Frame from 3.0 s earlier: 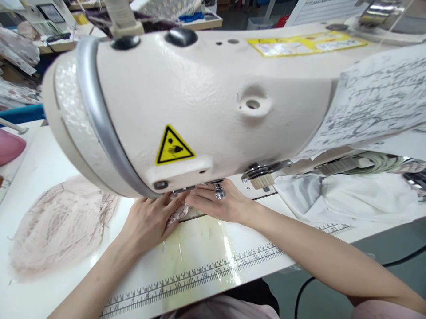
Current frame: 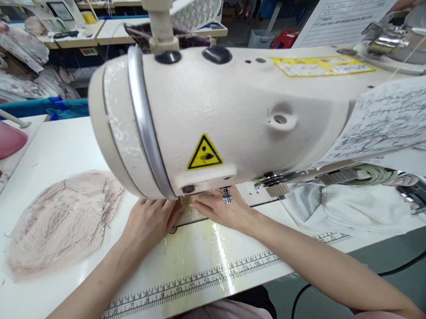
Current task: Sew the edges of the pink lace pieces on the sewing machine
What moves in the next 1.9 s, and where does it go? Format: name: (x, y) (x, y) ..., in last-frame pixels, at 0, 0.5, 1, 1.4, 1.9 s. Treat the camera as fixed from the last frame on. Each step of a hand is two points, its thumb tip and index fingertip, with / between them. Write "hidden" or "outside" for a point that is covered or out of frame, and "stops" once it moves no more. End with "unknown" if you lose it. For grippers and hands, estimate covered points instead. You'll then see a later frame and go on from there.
left hand: (180, 205)/(172, 206) (181, 207)/(181, 195) (181, 205)/(172, 203) (181, 205)/(176, 197) (175, 204)/(176, 190)
right hand: (196, 205)/(191, 188) (195, 206)/(189, 188) (194, 204)/(188, 186) (194, 203)/(189, 188) (197, 195)/(198, 186)

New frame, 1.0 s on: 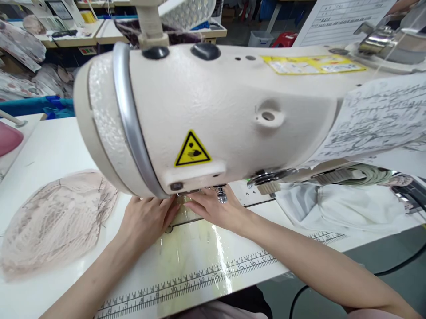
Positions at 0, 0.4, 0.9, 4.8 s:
pink lace piece: (60, 221) (60, 221) (60, 221) (176, 231)
left hand: (177, 204)/(168, 202) (177, 204)/(172, 196) (170, 204)/(172, 189) (183, 211)/(189, 190)
right hand: (190, 204)/(185, 186) (190, 203)/(185, 187) (194, 194)/(194, 185) unknown

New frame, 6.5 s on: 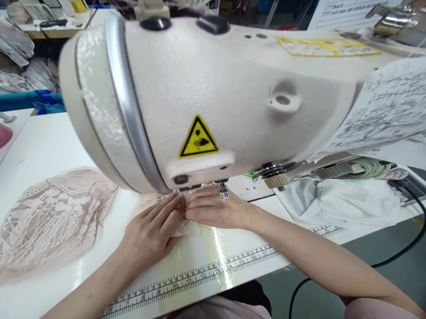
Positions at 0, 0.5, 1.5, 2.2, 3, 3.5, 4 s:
pink lace piece: (170, 211) (170, 209) (168, 206) (161, 205) (167, 202) stops
left hand: (178, 222)/(182, 213) (181, 220)/(184, 210) (178, 215)/(184, 207) (168, 210)/(176, 202) (175, 207)/(181, 190) (179, 207)/(184, 190) (176, 209)/(183, 201)
right hand: (193, 211)/(189, 216) (194, 208)/(189, 211) (192, 205)/(187, 207) (189, 201)/(183, 207) (196, 193)/(187, 194) (196, 188)/(188, 186) unknown

